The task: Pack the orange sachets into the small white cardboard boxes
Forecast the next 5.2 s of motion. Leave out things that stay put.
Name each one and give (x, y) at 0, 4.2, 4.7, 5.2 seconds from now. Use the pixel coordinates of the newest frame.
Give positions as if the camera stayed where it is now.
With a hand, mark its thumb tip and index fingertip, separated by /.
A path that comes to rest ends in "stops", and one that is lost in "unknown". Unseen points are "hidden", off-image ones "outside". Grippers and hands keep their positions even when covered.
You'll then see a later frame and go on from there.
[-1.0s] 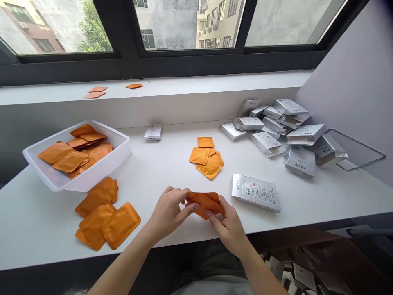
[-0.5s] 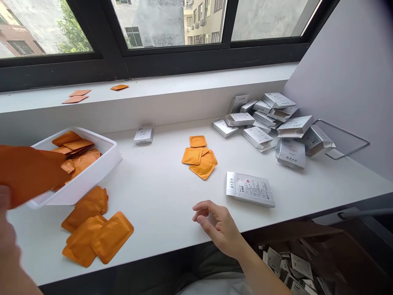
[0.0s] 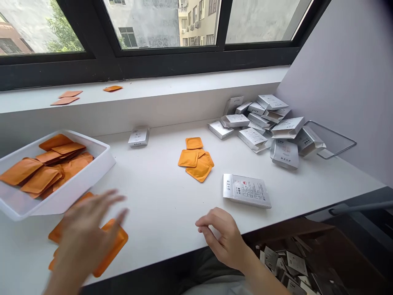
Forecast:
small white cardboard box: (246, 190) (257, 181) (259, 186) (257, 186)
right hand: (208, 226)/(201, 226) (261, 177)/(258, 168) (266, 183)/(259, 172) (264, 183)/(259, 172)

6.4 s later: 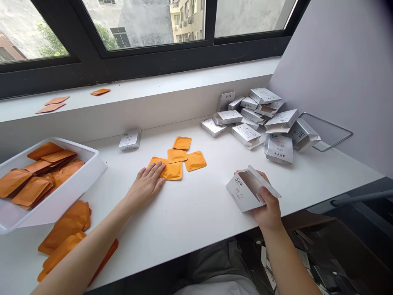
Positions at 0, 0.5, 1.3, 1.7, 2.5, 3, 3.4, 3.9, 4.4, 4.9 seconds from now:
small white cardboard box: (249, 190) (249, 190) (250, 191) (249, 190) (247, 192) (245, 193) (246, 193) (239, 142) (223, 130) (219, 130)
orange sachet: (158, 164) (157, 164) (155, 168) (155, 168) (161, 168) (175, 162) (169, 161) stops
orange sachet: (173, 170) (173, 170) (184, 168) (192, 164) (197, 169) stops
orange sachet: (195, 161) (195, 161) (195, 161) (206, 159) (210, 159) stops
left hand: (163, 179)/(165, 165) (163, 179)/(165, 165) (179, 183)/(186, 171) (198, 181)/(203, 169) (165, 173)/(160, 162) (182, 165)/(174, 157) (175, 164)/(163, 160) (169, 165)/(166, 158) (172, 166)/(168, 155) (173, 168)/(167, 158)
right hand: (259, 183)/(248, 172) (261, 184)/(249, 171) (261, 184)/(249, 172) (262, 184)/(251, 172) (259, 185)/(247, 175) (257, 186)/(245, 174) (256, 187)/(244, 175) (243, 135)/(239, 127) (219, 136)/(222, 123) (219, 130)/(221, 127)

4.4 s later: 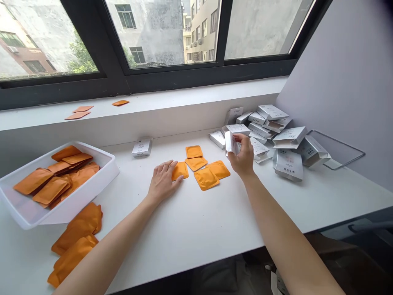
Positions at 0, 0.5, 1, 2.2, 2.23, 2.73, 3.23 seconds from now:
small white cardboard box: (232, 144) (228, 144) (230, 152) (225, 155) (225, 156) (225, 143) (221, 148)
left hand: (181, 175)/(177, 164) (182, 177)/(176, 167) (182, 178)/(174, 170) (181, 175)/(177, 166) (181, 175)/(178, 166) (180, 178)/(178, 167) (68, 274)/(49, 252)
right hand: (228, 149)/(232, 137) (228, 144)/(230, 141) (232, 142)/(234, 139) (227, 144)/(226, 141) (227, 144)/(227, 141) (223, 148)/(227, 139) (217, 152)/(221, 140)

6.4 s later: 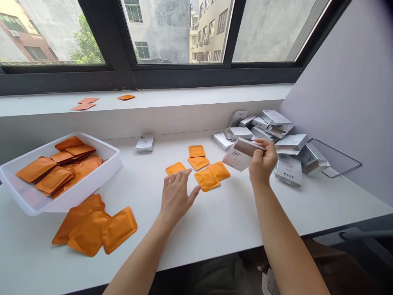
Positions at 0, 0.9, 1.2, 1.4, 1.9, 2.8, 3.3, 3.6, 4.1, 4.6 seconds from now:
small white cardboard box: (242, 155) (200, 183) (202, 184) (201, 186) (205, 179) (226, 163) (209, 180) (205, 185) (205, 183) (204, 180)
orange sachet: (176, 169) (176, 169) (176, 169) (176, 169) (176, 169) (176, 169) (186, 167) (198, 171) (199, 177) (200, 184)
orange sachet: (207, 179) (197, 171) (190, 168) (199, 172) (209, 176) hidden hidden hidden hidden hidden
left hand: (198, 185)/(194, 170) (190, 174)/(193, 172) (182, 172)/(185, 166) (189, 176)/(193, 172) (203, 185)/(207, 165) (180, 169)/(171, 162) (175, 164)/(174, 160) (189, 169)/(191, 169) (194, 176)/(197, 178) (204, 185)/(195, 187)
right hand: (258, 150)/(254, 141) (209, 170)/(200, 167) (212, 170)/(203, 164) (211, 173)/(203, 164) (209, 178)/(205, 161) (236, 150)/(237, 148) (209, 167)/(209, 159) (214, 167)/(206, 161) (214, 172)/(206, 163) (214, 173)/(206, 163)

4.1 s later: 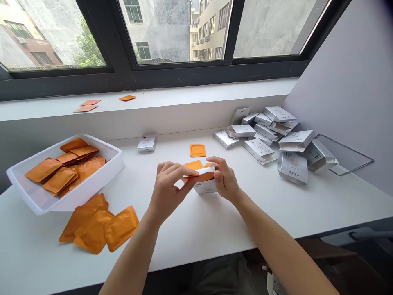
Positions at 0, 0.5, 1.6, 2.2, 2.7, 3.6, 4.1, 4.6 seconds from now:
small white cardboard box: (206, 182) (205, 179) (206, 178) (205, 178) (205, 176) (223, 167) (209, 173) (210, 181)
orange sachet: (193, 166) (193, 166) (193, 166) (193, 166) (193, 166) (193, 163) (207, 163) hidden
orange sachet: (200, 176) (201, 183) (200, 181) (198, 183) (109, 83) (120, 101) stops
left hand: (195, 175)/(197, 177) (204, 184)/(195, 187) (202, 182)/(202, 182) (202, 182)/(201, 182) (96, 77)/(96, 89) (190, 167)/(186, 165) (195, 173)/(200, 173) (200, 175)/(208, 174)
right hand: (215, 171)/(207, 162) (214, 172)/(207, 162) (214, 168)/(208, 159) (214, 168)/(208, 159) (210, 168)/(208, 160) (234, 160)/(229, 149) (217, 170)/(209, 160) (218, 178)/(210, 164)

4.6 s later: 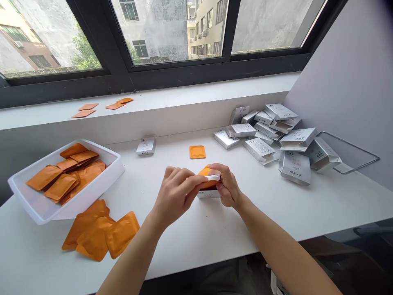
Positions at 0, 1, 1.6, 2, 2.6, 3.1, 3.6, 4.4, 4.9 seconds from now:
small white cardboard box: (209, 187) (188, 208) (198, 190) (223, 165) (213, 182) (211, 192) (213, 189) (231, 164) (229, 166)
orange sachet: (197, 152) (197, 152) (197, 152) (197, 152) (197, 152) (197, 152) (197, 152) (197, 152) (205, 140)
orange sachet: (207, 172) (207, 172) (207, 172) (207, 172) (179, 171) (207, 180) hidden hidden hidden
left hand: (198, 181)/(206, 180) (191, 188)/(193, 194) (194, 194)/(197, 192) (206, 181)/(197, 171) (167, 164)/(168, 162) (197, 176)/(203, 177) (208, 189)/(211, 188) (197, 150)/(192, 151) (198, 140)/(198, 138)
right hand: (217, 183)/(209, 169) (187, 207)/(182, 178) (191, 206)/(189, 165) (225, 168)/(222, 144) (211, 183)/(198, 166) (209, 189)/(193, 173) (210, 190)/(195, 169) (230, 160)/(223, 147) (227, 163)/(221, 148)

